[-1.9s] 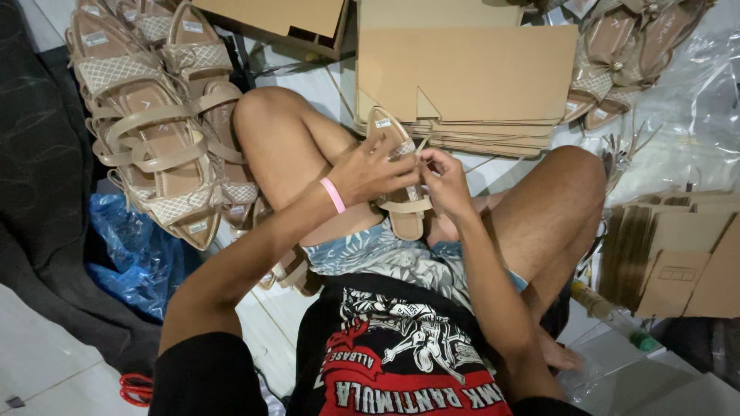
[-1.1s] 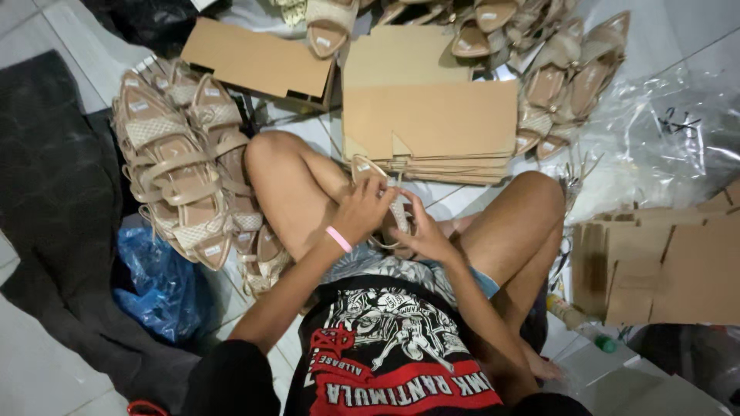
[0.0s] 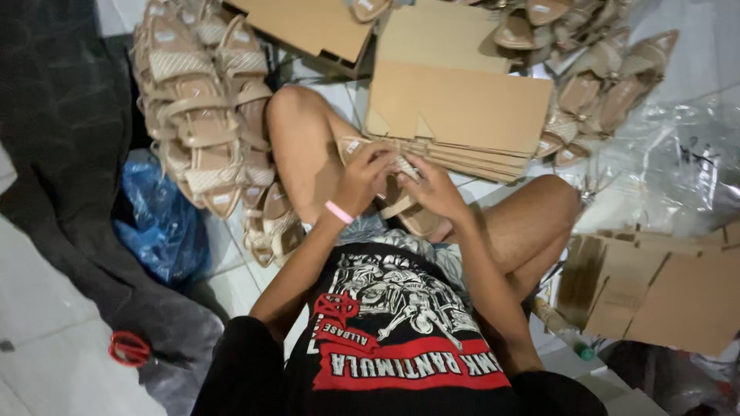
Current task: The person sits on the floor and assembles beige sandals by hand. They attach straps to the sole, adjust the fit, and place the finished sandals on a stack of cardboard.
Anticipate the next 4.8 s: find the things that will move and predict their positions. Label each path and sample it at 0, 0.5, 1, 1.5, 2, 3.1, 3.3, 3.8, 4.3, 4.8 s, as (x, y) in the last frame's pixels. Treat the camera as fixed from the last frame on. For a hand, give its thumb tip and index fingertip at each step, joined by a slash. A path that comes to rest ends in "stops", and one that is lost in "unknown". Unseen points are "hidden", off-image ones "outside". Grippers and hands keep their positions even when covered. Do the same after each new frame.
beige pointed sandal with woven strap: (391, 188) (344, 203) (344, 203) (348, 211) stops
thin beige lace: (397, 156) (337, 167) (351, 166) (374, 189) (389, 172) (399, 185) (401, 179) (366, 190) (372, 200) (389, 213)
left hand: (385, 172)/(394, 158) (334, 197)/(334, 188) (339, 189)/(337, 183) (350, 204)/(349, 198) (349, 204)/(350, 200) (357, 195)/(349, 176) (362, 190)/(361, 184) (350, 196)/(357, 187) (350, 195)/(354, 188) (345, 197)/(346, 184)
right hand: (400, 179)/(403, 152) (344, 170)/(339, 165) (378, 152)/(364, 155) (409, 208)/(394, 204) (441, 197)/(428, 203) (455, 197)/(444, 194) (448, 212)/(442, 206) (377, 185)/(372, 177) (386, 209)/(385, 211) (426, 238)/(422, 240)

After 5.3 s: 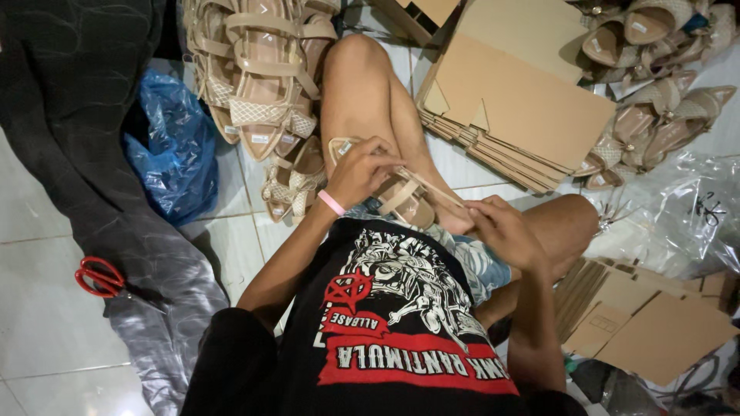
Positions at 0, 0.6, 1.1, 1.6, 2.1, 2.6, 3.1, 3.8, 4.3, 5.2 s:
beige pointed sandal with woven strap: (385, 185) (385, 186) (383, 187) (384, 187) (382, 184) (382, 190) (382, 194) (385, 193) (474, 133) (494, 138)
thin beige lace: (437, 192) (413, 205) (410, 184) (420, 197) (441, 189) (423, 128) (415, 134) (416, 135) (526, 105) (529, 112)
left hand: (392, 172)/(402, 161) (388, 173)/(404, 164) (387, 171)/(400, 165) (389, 173)/(401, 165) (386, 184)/(391, 162) (379, 188)/(385, 181) (382, 196)/(384, 187) (386, 192)/(390, 186) (502, 88)/(501, 83) (534, 97)/(536, 91)
right hand: (472, 214)/(465, 204) (449, 245)/(432, 221) (412, 172)/(402, 187) (433, 215)/(429, 222) (466, 234)/(463, 230) (427, 165)/(428, 160) (414, 168)/(412, 164) (414, 168)/(413, 164) (553, 137)/(550, 132) (521, 136)/(522, 129)

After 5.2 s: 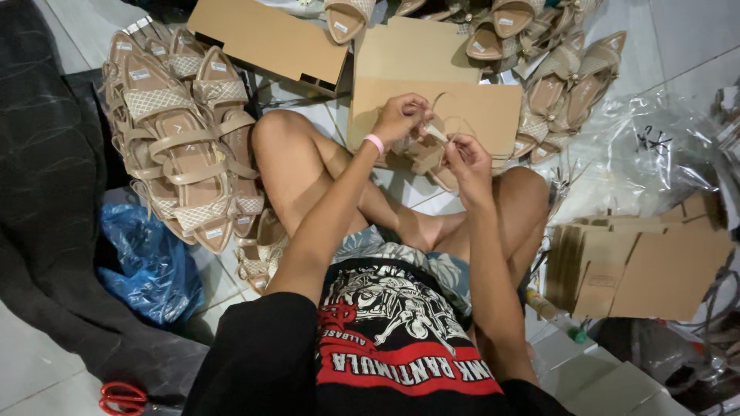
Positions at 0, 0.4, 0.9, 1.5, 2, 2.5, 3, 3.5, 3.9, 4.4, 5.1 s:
beige pointed sandal with woven strap: (425, 151) (435, 161) (431, 179) (432, 151) (442, 152) (451, 157) (449, 157) (458, 156) stops
thin beige lace: (445, 119) (461, 124) (451, 154) (483, 136) (470, 114) (461, 118) (442, 145) (429, 135) (440, 140) stops
left hand: (443, 106)/(443, 100) (448, 123)/(449, 121) (448, 150)/(447, 146) (456, 117)/(455, 114) (459, 100)/(460, 98) (452, 118)/(453, 117) (433, 136)/(433, 131) (443, 131)/(441, 128) (453, 138)/(452, 134) stops
right hand: (447, 141)/(447, 134) (454, 141)/(456, 142) (449, 173)/(446, 170) (500, 177)/(504, 165) (494, 138)/(494, 128) (472, 162)/(478, 156) (445, 171)/(446, 165) (441, 161)/(438, 156) (447, 159)/(447, 155) (445, 155)/(446, 155) (452, 156)/(449, 156)

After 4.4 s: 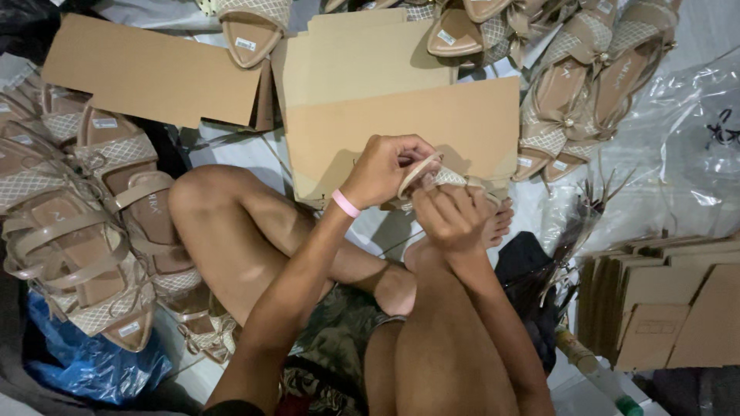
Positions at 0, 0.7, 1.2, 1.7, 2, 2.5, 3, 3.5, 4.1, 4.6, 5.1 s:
beige pointed sandal with woven strap: (442, 187) (444, 188) (444, 188) (434, 196) (437, 200) (449, 205) (438, 203) (429, 193) (410, 179) stops
thin beige lace: (416, 171) (414, 170) (412, 170) (449, 162) (443, 178) (478, 218) (445, 188) (437, 190) (418, 184) (415, 177) (410, 178)
left hand: (435, 165)/(434, 161) (436, 164)/(432, 159) (435, 161)/(429, 159) (429, 173)/(426, 172) (428, 178)/(427, 175) (429, 179)/(426, 177) (428, 190)/(418, 161) (425, 209)/(427, 171) (409, 187)/(409, 171) (409, 181)/(405, 173) (406, 172)/(406, 166)
right hand: (420, 190)/(421, 191) (431, 190)/(427, 190) (429, 183)/(430, 178) (433, 181)/(458, 166) (447, 187)/(448, 180) (530, 247)/(527, 251) (458, 205)/(463, 187) (462, 216)/(446, 193) (429, 189)/(428, 186) (423, 184)/(429, 175) (421, 187)/(423, 183)

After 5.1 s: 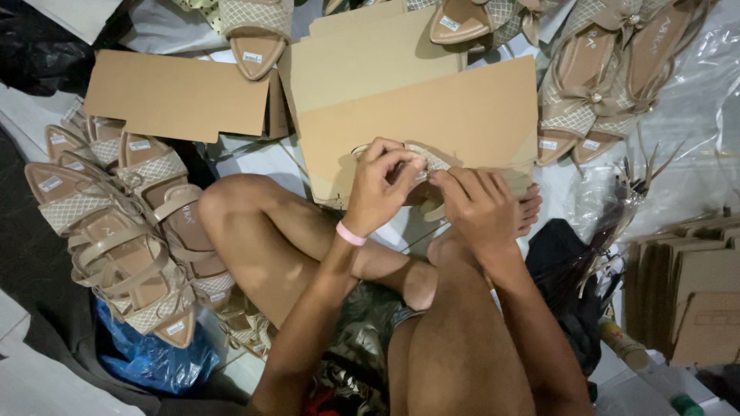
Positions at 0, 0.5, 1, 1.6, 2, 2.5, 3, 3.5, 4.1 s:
thin beige lace: (425, 171) (426, 168) (426, 174) (433, 188) (429, 187) (423, 169) (424, 175) (449, 205) (464, 182)
left hand: (420, 166)/(420, 159) (420, 153)/(417, 152) (421, 155)/(417, 157) (424, 188)/(410, 151) (419, 181)/(426, 163) (416, 158)/(414, 152) (416, 155)/(412, 154) (430, 188)/(435, 177) (443, 195)/(440, 188)
right hand: (438, 180)/(439, 175) (437, 178)/(440, 174) (439, 193)/(442, 192) (449, 202)/(452, 186) (436, 203)/(446, 188) (438, 189)/(431, 173) (436, 191)/(441, 185) (464, 220)/(468, 215) (495, 166)/(491, 151)

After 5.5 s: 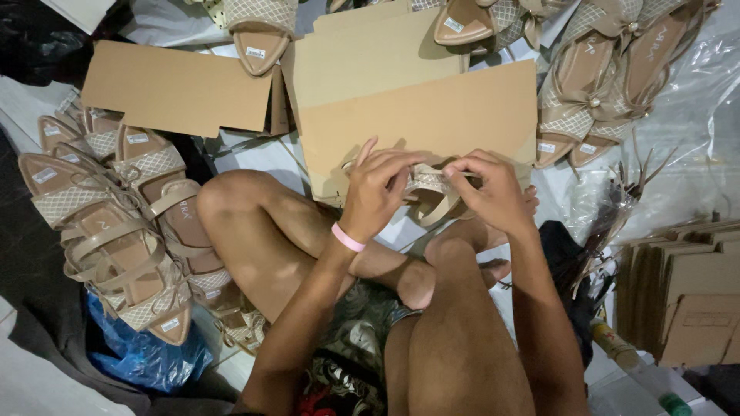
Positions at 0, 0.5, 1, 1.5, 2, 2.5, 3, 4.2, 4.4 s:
beige pointed sandal with woven strap: (425, 187) (417, 189) (410, 192) (423, 179) (421, 181) stops
thin beige lace: (430, 171) (417, 178) (417, 179) (435, 169) (430, 168) (428, 172) (429, 171) stops
left hand: (405, 171)/(419, 159) (396, 175)/(392, 162) (401, 192)/(398, 171) (415, 178)/(425, 160) (413, 181)/(419, 164) (414, 182)/(420, 165) (416, 179)/(420, 163) (419, 173)/(408, 142) (413, 176)/(414, 158)

